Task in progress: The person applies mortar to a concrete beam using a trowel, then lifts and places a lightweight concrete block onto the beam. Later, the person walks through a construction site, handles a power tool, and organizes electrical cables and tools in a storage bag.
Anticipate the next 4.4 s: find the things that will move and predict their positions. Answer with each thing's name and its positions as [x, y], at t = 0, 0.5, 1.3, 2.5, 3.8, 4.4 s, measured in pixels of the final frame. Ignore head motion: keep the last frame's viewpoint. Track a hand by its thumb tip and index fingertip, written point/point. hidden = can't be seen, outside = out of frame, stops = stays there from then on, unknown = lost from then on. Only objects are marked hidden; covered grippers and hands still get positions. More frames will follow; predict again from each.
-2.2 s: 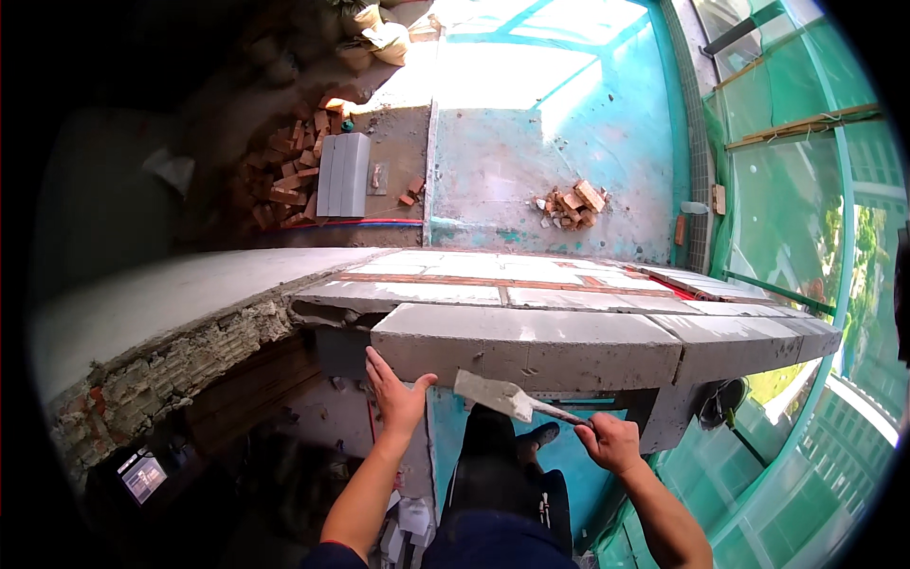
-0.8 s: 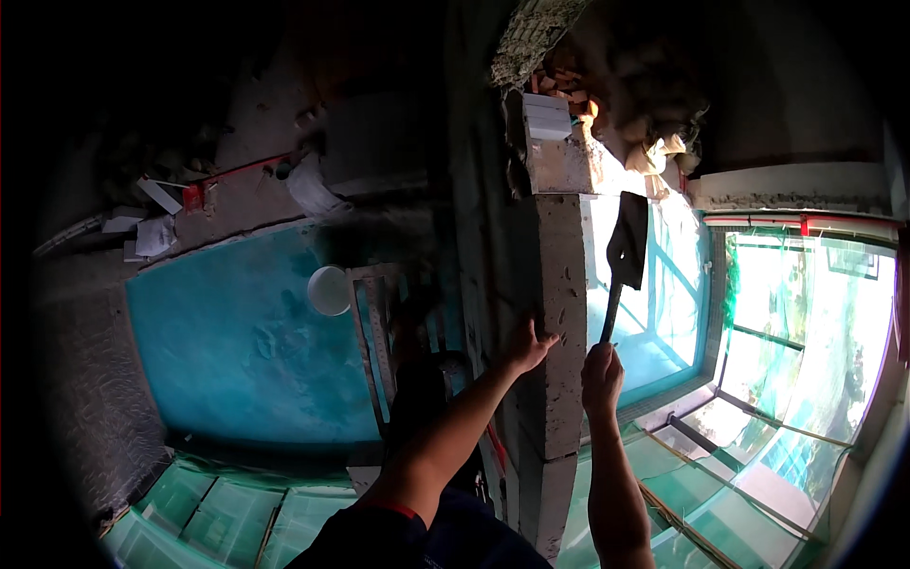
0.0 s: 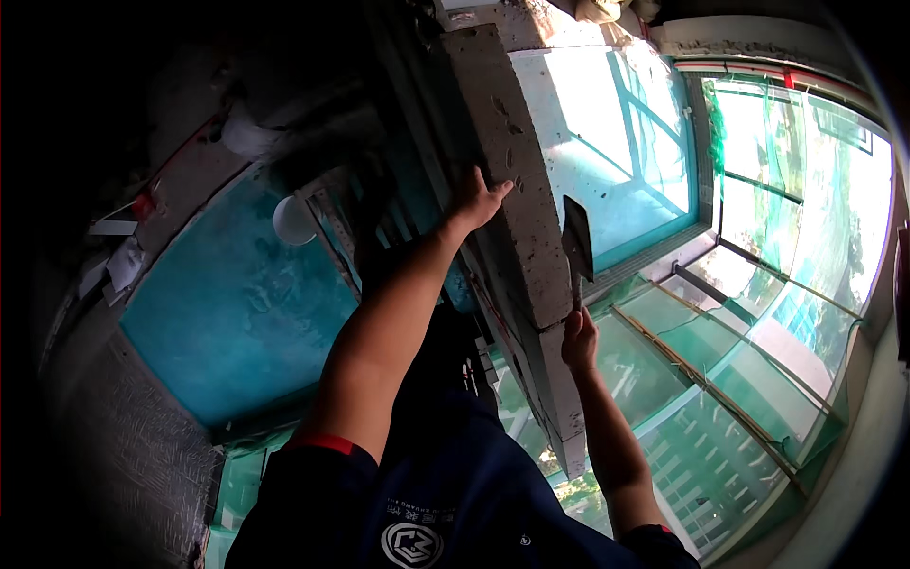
metal brick cleaver: [577, 262] [548, 295] [479, 228] [560, 291] [535, 236] [539, 245]
left hand: [506, 184]/[476, 167] [504, 184]/[487, 161] [516, 189]/[486, 157] [504, 184]/[491, 160] [428, 180]/[416, 172] [322, 216]/[324, 213]
right hand: [570, 306]/[570, 319] [560, 351]/[562, 363] [481, 290]/[488, 292] [573, 347]/[575, 364] [525, 296]/[531, 301] [348, 401]/[340, 402]

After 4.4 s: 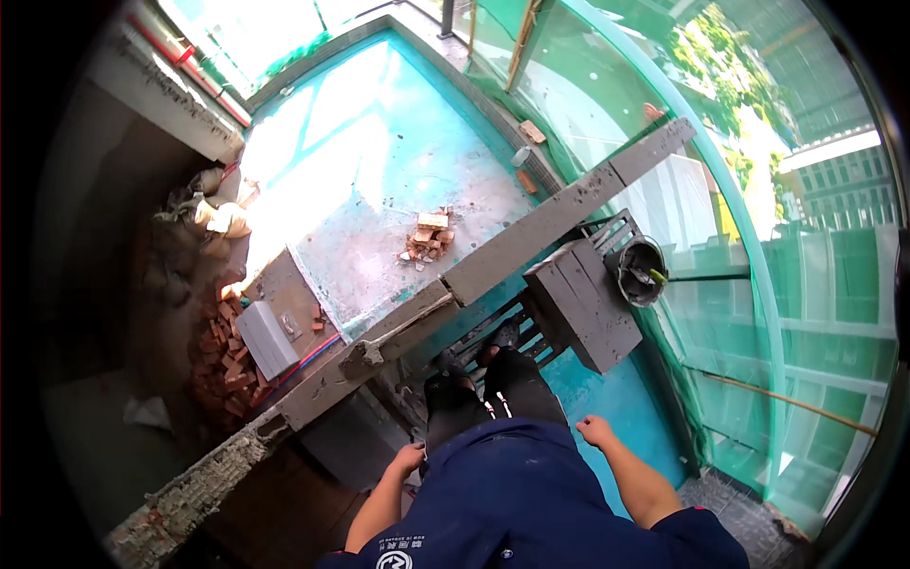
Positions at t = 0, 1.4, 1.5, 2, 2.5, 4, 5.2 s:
square trowel with yellow handle: [647, 277] [639, 266] [633, 269] [613, 313] [563, 197] [441, 235] [332, 320]
left hand: [425, 453]/[427, 447] [483, 475]/[477, 482] [490, 477]/[482, 481] [464, 478]/[464, 482] [464, 485]/[464, 489] [509, 468]/[515, 474] [527, 458]/[534, 461]
right hand: [573, 423]/[577, 427] [648, 291]/[654, 289] [641, 290]/[647, 291] [621, 354]/[624, 360] [634, 263]/[633, 249] [480, 206]/[501, 206] [374, 300]/[390, 292]

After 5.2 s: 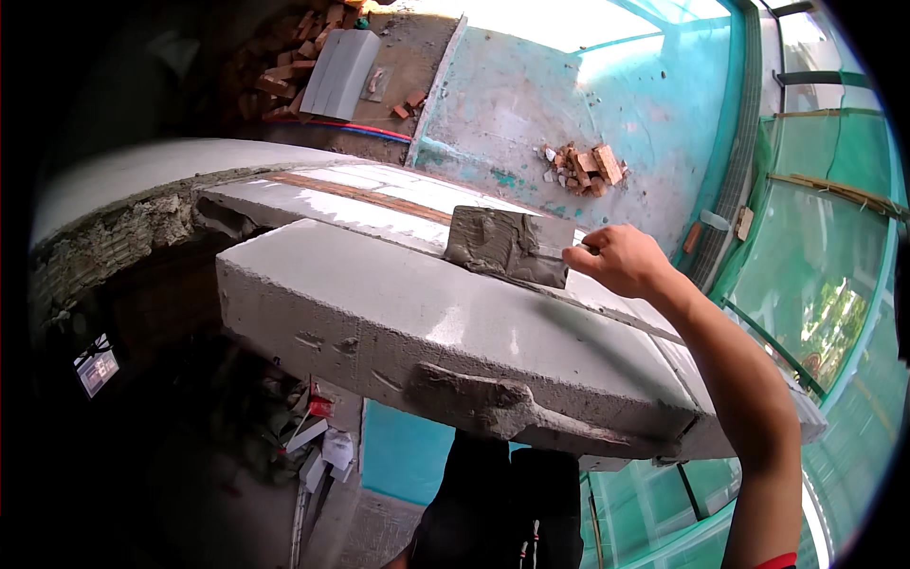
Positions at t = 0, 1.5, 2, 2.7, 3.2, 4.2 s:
square trowel with yellow handle: [523, 248] [589, 273] [436, 211] [497, 363] [632, 465] [660, 425]
left hand: [468, 512]/[467, 512] [568, 496]/[567, 493] [579, 494]/[579, 491] [506, 512]/[506, 509] [440, 494]/[432, 488] [579, 431]/[564, 423]
right hand: [577, 254]/[595, 263] [586, 378]/[605, 382] [416, 315]/[452, 325] [529, 427]/[548, 416] [660, 490]/[643, 498] [656, 491]/[650, 485]

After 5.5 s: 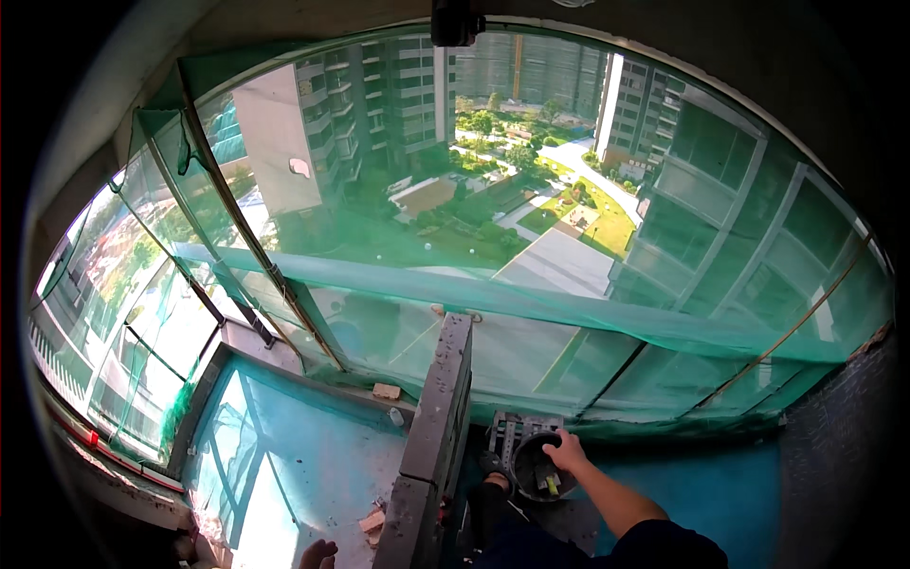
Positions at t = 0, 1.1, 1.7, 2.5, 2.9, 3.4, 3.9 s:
red and black laser level: [456, 20] [451, 30] [474, 34] [390, 565] outside hidden hidden
left hand: [330, 558]/[325, 542] [418, 59]/[423, 56] [376, 110]/[383, 119] outside outside unknown
right hand: [546, 446]/[561, 428] [430, 64]/[444, 44] [479, 51]/[458, 46] [377, 518]/[391, 529] outside outside unknown

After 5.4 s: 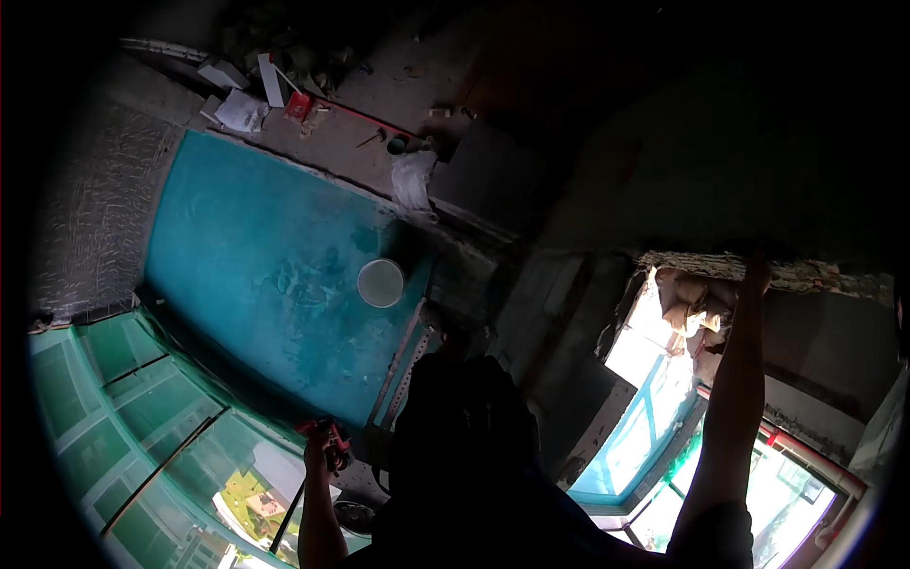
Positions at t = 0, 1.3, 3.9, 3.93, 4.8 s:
red and black laser level: [328, 444] [329, 396] [332, 91] [327, 81] [397, 5]
left hand: [331, 431]/[334, 434] [337, 403]/[333, 403] [339, 91]/[337, 91] [335, 83]/[332, 81] [399, 6]/[397, 7]
right hand: [760, 264]/[762, 235] [688, 223]/[689, 242] [425, 36]/[424, 39] [431, 36]/[432, 40] [485, 15]/[483, 17]

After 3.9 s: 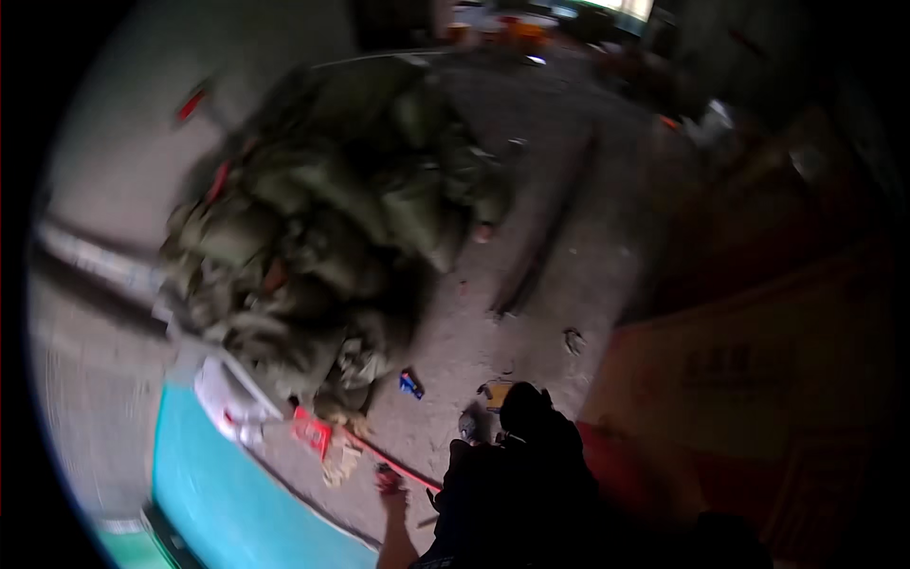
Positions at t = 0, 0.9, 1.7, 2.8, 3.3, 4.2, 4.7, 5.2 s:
red and black laser level: [388, 479] [504, 297] [577, 132] [628, 87] [660, 94] [735, 118] [763, 147] [788, 174]
left hand: [405, 488]/[398, 478] [507, 299]/[505, 305] [579, 138]/[578, 137] [629, 90]/[624, 90] [665, 97]/[663, 99] [737, 120]/[737, 123] [767, 150]/[765, 153] [790, 177]/[788, 179]
right hand: [590, 427]/[590, 431] [658, 315]/[655, 318] [671, 228]/[671, 228] [685, 143]/[684, 147] [706, 136]/[704, 139] [740, 160]/[738, 162] [774, 187]/[772, 190] [801, 207]/[798, 208]

